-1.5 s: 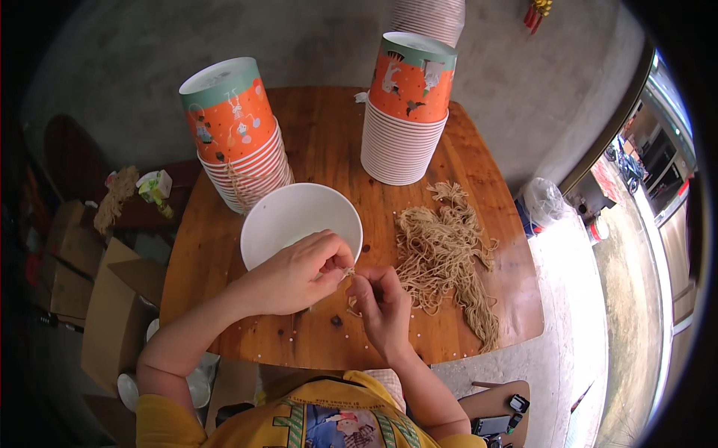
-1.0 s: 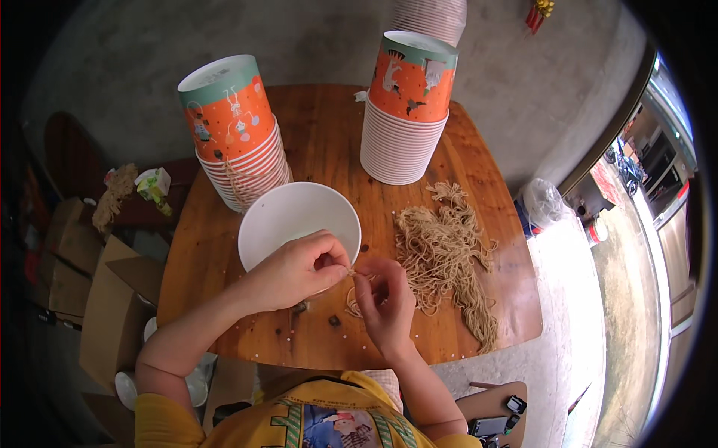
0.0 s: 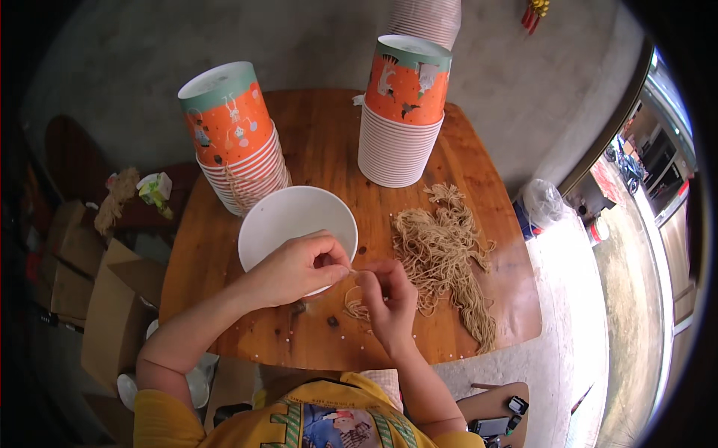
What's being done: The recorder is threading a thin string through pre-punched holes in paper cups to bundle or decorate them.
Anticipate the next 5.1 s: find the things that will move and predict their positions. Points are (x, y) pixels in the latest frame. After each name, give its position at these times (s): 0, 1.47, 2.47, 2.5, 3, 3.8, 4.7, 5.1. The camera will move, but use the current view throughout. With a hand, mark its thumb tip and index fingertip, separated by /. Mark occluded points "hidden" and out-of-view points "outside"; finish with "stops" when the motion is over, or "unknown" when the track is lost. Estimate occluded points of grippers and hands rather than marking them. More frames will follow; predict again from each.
orange and green paper cup: (297, 234) (299, 237) (285, 228) (284, 229) (284, 226) (292, 235) stops
piece of tan twine: (355, 272) (348, 281) (338, 268) (337, 269) (328, 275) (297, 307) (342, 336) (343, 267)
left hand: (344, 270)/(340, 268) (335, 266)/(335, 262) (324, 254)/(322, 252) (324, 254)/(322, 253) (317, 263)/(318, 253) (291, 292)/(302, 295) (343, 308)/(340, 282) (264, 249)/(255, 254)
right hand: (363, 276)/(369, 267) (355, 292)/(356, 296) (353, 280)/(355, 269) (350, 278)/(352, 270) (335, 287)/(333, 285) (299, 332)/(301, 333) (365, 378)/(354, 371) (486, 318)/(474, 315)

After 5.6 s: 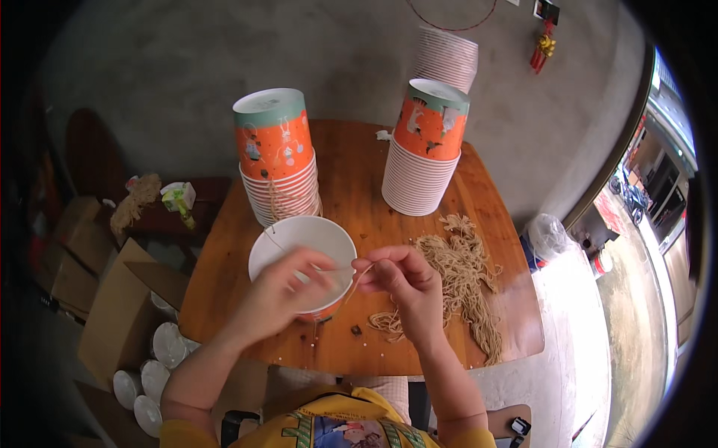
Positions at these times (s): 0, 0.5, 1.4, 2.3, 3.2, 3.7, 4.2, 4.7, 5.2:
orange and green paper cup: (303, 267) (303, 261) (310, 261) (313, 257) (312, 258) (314, 258) (321, 257) stops
piece of tan twine: (346, 272) (341, 266) (333, 258) (349, 260) (352, 271) (362, 274) (362, 265) (374, 261) (358, 269)
left hand: (320, 276)/(321, 269) (350, 272)/(343, 273) (324, 298)/(330, 278) (339, 301)/(346, 283) (351, 273)/(354, 262) (355, 280)/(361, 275) (374, 278)/(377, 278) (377, 276)/(379, 279) (370, 270)/(376, 274)
right hand: (385, 261)/(372, 254) (394, 277)/(398, 260) (346, 306)/(355, 298) (353, 300)/(358, 294) (359, 280)/(362, 280) (375, 273)/(375, 267) (379, 262)/(375, 255) (392, 282)/(395, 276) (376, 294)/(377, 281)

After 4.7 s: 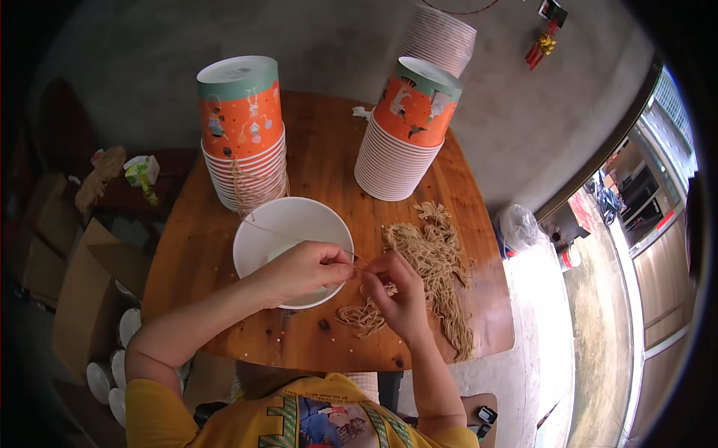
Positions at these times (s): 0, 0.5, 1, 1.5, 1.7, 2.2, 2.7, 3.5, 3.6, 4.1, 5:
piece of tan twine: (348, 255) (330, 264) (331, 256) (339, 277) (340, 280) (339, 281) (340, 278) (332, 268) (332, 268) (334, 271) (334, 288)
left hand: (351, 273)/(352, 275) (344, 266)/(350, 270) (338, 281)/(346, 270) (338, 282)/(345, 268) (337, 284)/(339, 277) (331, 281)/(335, 276) (335, 279)/(343, 259) (341, 278)/(349, 248) (341, 278)/(350, 249) (335, 280)/(335, 265) (324, 285)/(328, 279)
right hand: (366, 279)/(370, 273) (349, 291)/(350, 278) (351, 293)/(353, 279) (348, 287)/(357, 283) (348, 290)/(356, 286) (345, 292)/(352, 291) (347, 284)/(352, 285) (352, 287)/(355, 273) (355, 286)/(356, 277) (347, 286)/(352, 282) (341, 301)/(347, 298)

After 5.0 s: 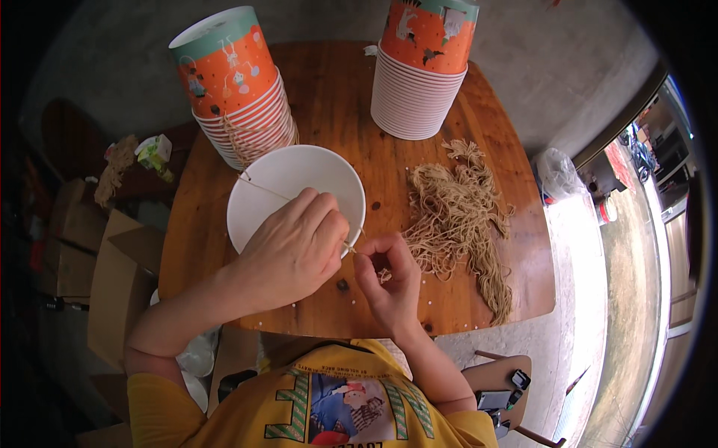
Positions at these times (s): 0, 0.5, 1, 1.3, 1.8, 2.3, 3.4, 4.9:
orange and green paper cup: (296, 205) (288, 203) (269, 199) (272, 202) (271, 206) (275, 207) (300, 219) (217, 52)
piece of tan twine: (346, 243) (336, 248) (292, 251) (291, 236) (290, 230) (291, 231) hidden (285, 75)
left hand: (333, 241)/(334, 234) (319, 234)/(324, 224) (257, 261)/(252, 255) (286, 277)/(295, 278) (285, 268)/(291, 268) (288, 275)/(294, 276) (257, 242)/(233, 185) (218, 84)/(190, 60)
right hand: (357, 257)/(364, 254) (343, 266)/(348, 260) (317, 302)/(317, 296) (309, 306)/(299, 299) (309, 307)/(298, 301) (306, 315)/(300, 313) (366, 181)/(364, 175) (280, 73)/(284, 54)

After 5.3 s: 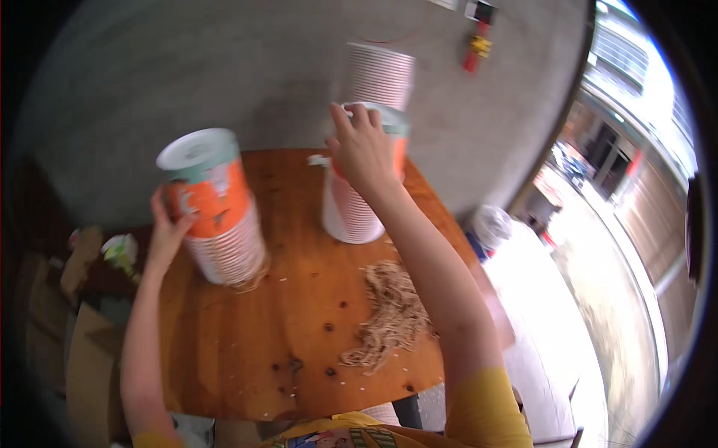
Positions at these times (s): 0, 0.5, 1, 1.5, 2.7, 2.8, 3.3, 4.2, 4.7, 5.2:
orange and green paper cup: (376, 143) (367, 139) (422, 64) (299, 290) (313, 292) stops
piece of tan twine: hidden hidden hidden hidden (377, 335) (362, 345) (341, 358) (351, 360) (356, 352) (352, 324)
left hand: (190, 214)/(164, 184) (181, 212)/(159, 186) (201, 238)/(173, 202) (312, 340)/(322, 319) (367, 356)/(370, 353) (344, 361)/(348, 367) (332, 363)/(326, 367) (344, 363)/(339, 362) (350, 353)/(351, 350) (336, 326)/(341, 310)
right hand: (329, 142)/(334, 116) (375, 120)/(382, 111) (466, 77)/(470, 74) (386, 323)/(386, 308) (392, 331)/(390, 325) (406, 319)/(405, 313) (380, 344)/(377, 330) (353, 366)/(353, 359) (358, 355)/(360, 354) (354, 324)/(359, 324)

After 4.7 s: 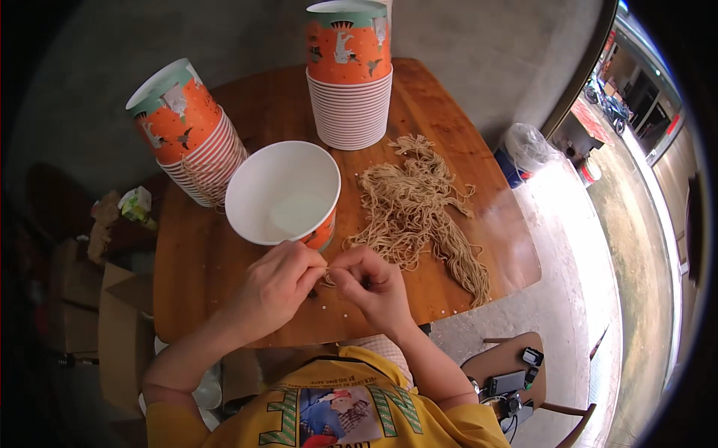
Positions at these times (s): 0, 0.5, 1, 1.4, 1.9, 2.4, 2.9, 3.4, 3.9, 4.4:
piece of tan twine: (328, 270) (333, 236) (324, 230) (321, 227) (323, 209) (334, 206) (341, 207) (346, 217) (335, 225) (331, 224)
left hand: (317, 271)/(314, 266) (306, 237)/(312, 218) (306, 233)/(314, 212) (311, 223)/(310, 226) (319, 214)/(326, 196) (318, 214)/(327, 206) (334, 219)/(339, 221) (336, 214)/(337, 224) (330, 214)/(338, 214) (324, 224)/(331, 212)
right hand: (335, 274)/(336, 273) (336, 237)/(342, 236) (330, 231)/(335, 232) (327, 233)/(332, 230) (326, 214)/(327, 217) (341, 209)/(343, 200) (342, 193)/(337, 190) (353, 226)/(359, 221) (333, 237)/(335, 229) (343, 242)/(338, 226)

